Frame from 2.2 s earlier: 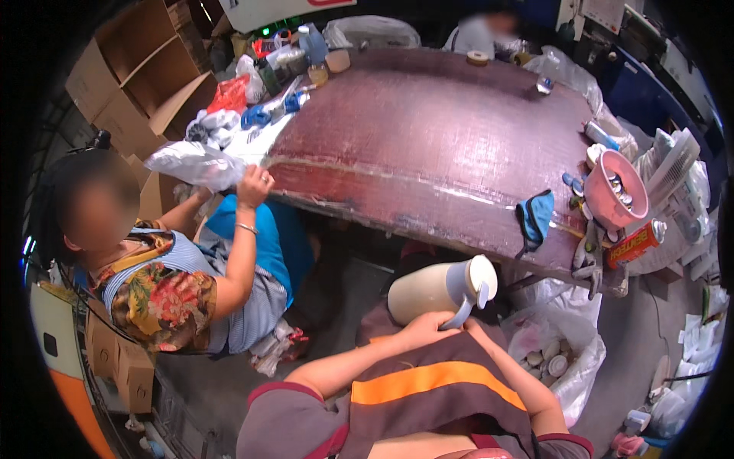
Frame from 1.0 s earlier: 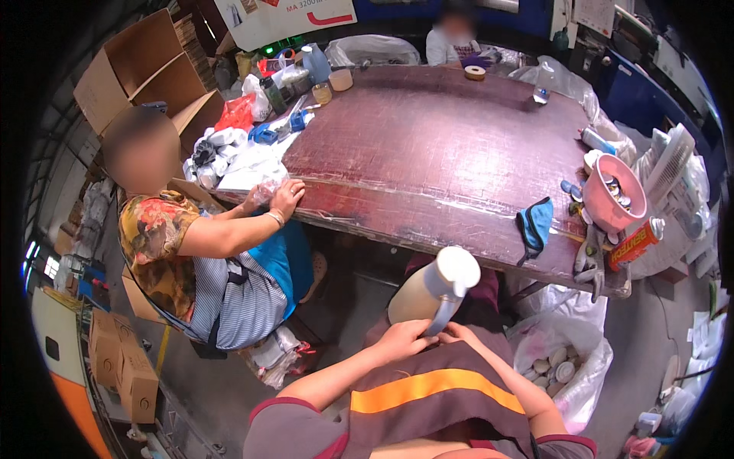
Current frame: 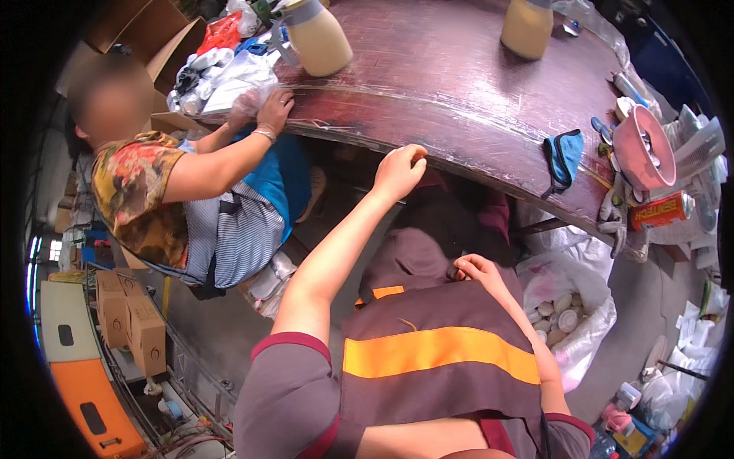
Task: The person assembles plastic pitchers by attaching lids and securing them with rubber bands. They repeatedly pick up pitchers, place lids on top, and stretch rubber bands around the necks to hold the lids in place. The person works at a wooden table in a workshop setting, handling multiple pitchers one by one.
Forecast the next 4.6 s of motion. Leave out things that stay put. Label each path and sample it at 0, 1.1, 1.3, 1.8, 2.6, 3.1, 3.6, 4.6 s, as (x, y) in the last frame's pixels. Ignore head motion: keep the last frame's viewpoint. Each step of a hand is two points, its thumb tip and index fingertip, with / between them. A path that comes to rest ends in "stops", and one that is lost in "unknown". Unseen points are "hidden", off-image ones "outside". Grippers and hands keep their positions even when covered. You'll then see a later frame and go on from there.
cream pitcher with gray handle: (528, 25) (487, 137) (475, 231) (469, 235) (479, 238) (483, 244) stops
left hand: (422, 158)/(421, 151) (413, 101)/(424, 107) (472, 154)/(472, 161) (470, 212)/(471, 204) (484, 222)/(482, 211) (484, 228)/(485, 219) (478, 225)/(477, 216) (474, 237)/(476, 221)
right hand: (463, 260)/(459, 265) (568, 131)/(562, 132) (540, 192)/(535, 192) (525, 324)/(525, 328) (506, 347)/(528, 340) (498, 335)/(508, 334) (504, 334)/(511, 334) (511, 258)/(525, 218)

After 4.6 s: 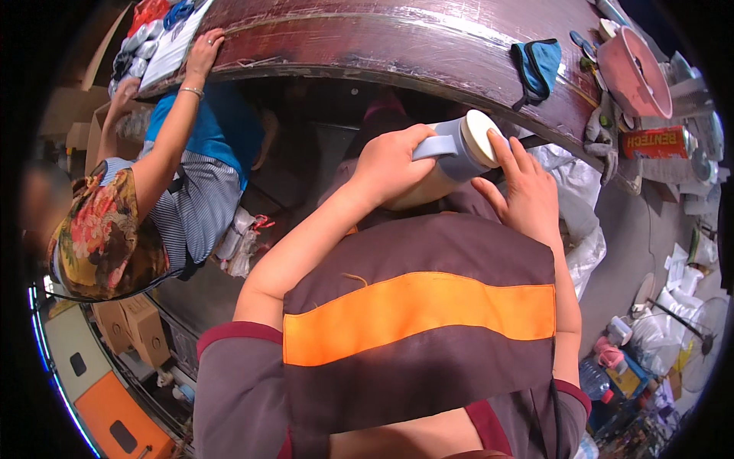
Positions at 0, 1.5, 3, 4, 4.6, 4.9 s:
cream pitcher with gray handle: (442, 166) (388, 156) (419, 118) (427, 125) (424, 127) (428, 132)
cream lid with gray lever: (483, 138) (410, 130) (413, 63) (420, 66) (433, 67) (449, 74)
blue cloth with black trim: (538, 67) (538, 67) (538, 67) (527, 50) (537, 49) (537, 49)
round tag with rubber band: hidden hidden hidden hidden (610, 104) (627, 89)
bunch of blue and white round tags: (583, 45) (583, 45) (571, 38) (581, 108) stops
left hand: (430, 158)/(432, 139) (396, 89)/(393, 89) (421, 141)/(418, 135) (426, 140)/(426, 139) (427, 134)/(429, 139) (406, 109)/(432, 129)
right hand: (479, 182)/(493, 133) (451, 216)/(430, 159) (560, 33)/(576, 34) (527, 73)/(539, 55) (618, 102)/(617, 98) (630, 83)/(621, 81)

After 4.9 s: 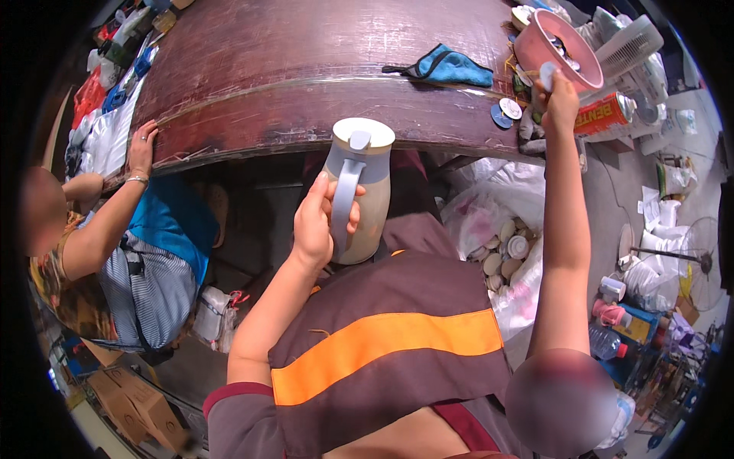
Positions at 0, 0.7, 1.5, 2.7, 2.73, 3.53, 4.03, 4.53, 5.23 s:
cream pitcher with gray handle: (358, 195) (343, 192) (341, 191) (338, 208) (338, 206) (347, 200) (206, 121) (153, 94) (153, 94)
cream lid with gray lever: (364, 133) (337, 131) (329, 136) (348, 177) (347, 174) (362, 160) (132, 77) (114, 58) (114, 58)
round tag with rubber band: (548, 77) (321, 188) hidden (385, 206) (384, 206) hidden hidden hidden hidden
left hand: (332, 180)/(361, 191) (307, 186)/(311, 186) (360, 220)/(365, 214) (336, 222)/(324, 200) (334, 220)/(322, 199) (319, 227)/(307, 220) (155, 152)/(159, 153) (198, 151)/(191, 145) (321, 276)/(309, 278)
right hand: (550, 69)/(541, 70) (393, 195)/(394, 208) (392, 181)/(404, 176) (379, 220)/(389, 218) (378, 221)/(388, 218) (391, 218)/(392, 210) (387, 248)/(387, 243) (409, 214)/(426, 204) (399, 222)/(413, 226)

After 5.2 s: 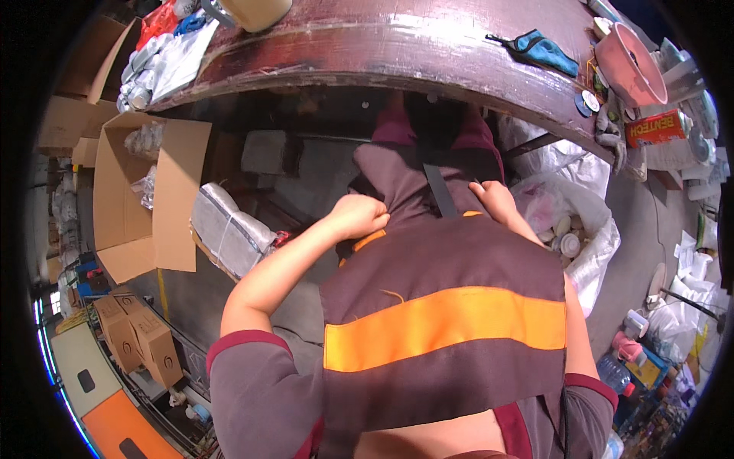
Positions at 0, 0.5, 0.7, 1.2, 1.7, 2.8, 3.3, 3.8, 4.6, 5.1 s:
left hand: (387, 219)/(373, 220) (384, 216)/(373, 219) (383, 213)/(372, 218) (390, 209)/(377, 211) (394, 174)/(385, 178) (403, 216)/(394, 223) (374, 202)/(378, 186) (290, 195)/(296, 194) (399, 119)/(385, 87) (413, 174)/(406, 150)
right hand: (472, 184)/(482, 193) (494, 187)/(500, 188) (488, 184)/(492, 184) (484, 206)/(481, 202) (537, 283)/(534, 270) (491, 193)/(483, 182) (462, 288)/(434, 273) (456, 283)/(430, 268) (553, 171)/(566, 158) (475, 184)/(481, 166)

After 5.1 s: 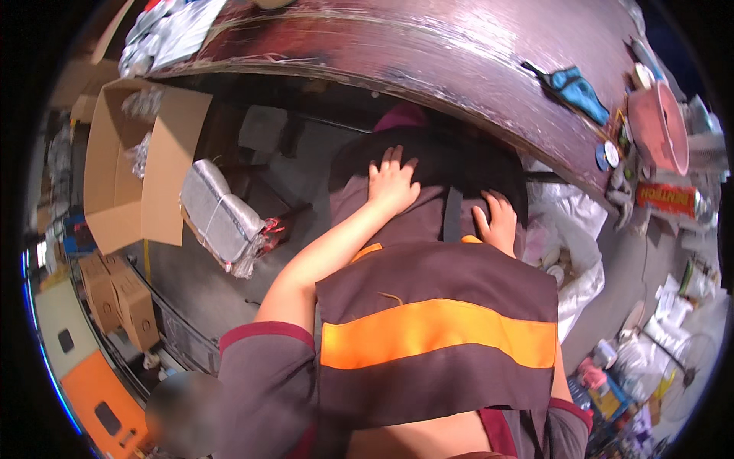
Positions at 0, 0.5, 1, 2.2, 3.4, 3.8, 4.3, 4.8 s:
left hand: (415, 186)/(413, 159) (416, 182)/(415, 157) (414, 180)/(411, 156) (429, 167)/(423, 161) (428, 176)/(432, 173) (425, 191)/(425, 186) (498, 264)/(502, 256) (495, 258)/(494, 250)
right hand: (476, 210)/(486, 193) (474, 206)/(484, 192) (472, 208)/(481, 195) (459, 196)/(469, 187) (466, 197)/(473, 187) (462, 194)/(465, 187) (366, 191)/(365, 181) (404, 191)/(406, 185)

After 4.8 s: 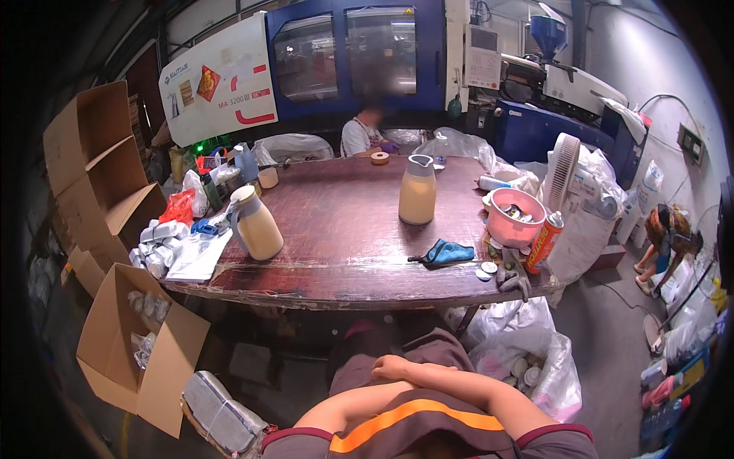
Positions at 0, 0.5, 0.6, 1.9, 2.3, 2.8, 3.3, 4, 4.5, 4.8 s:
cream pitcher with gray handle: (417, 192) (417, 192) (417, 192) (417, 192) (419, 194) (423, 198) (399, 351) (377, 319) (387, 342) (394, 357)
left hand: (454, 380)/(452, 378) (452, 377)/(449, 376) (451, 377)/(448, 376) (454, 376)/(455, 375) (457, 370)/(458, 372) (454, 359)/(454, 360) (395, 316)/(387, 305) (324, 303)/(333, 308) (350, 313)/(347, 311) (374, 356)/(363, 325)
right hand: (372, 372)/(373, 371) (371, 372)/(372, 373) (370, 375)/(371, 377) (409, 280)/(408, 280) (418, 175)/(417, 153) (426, 188)/(440, 186) (403, 313)/(402, 301) (432, 293)/(425, 277) (453, 312)/(430, 316) (460, 337)/(443, 338)

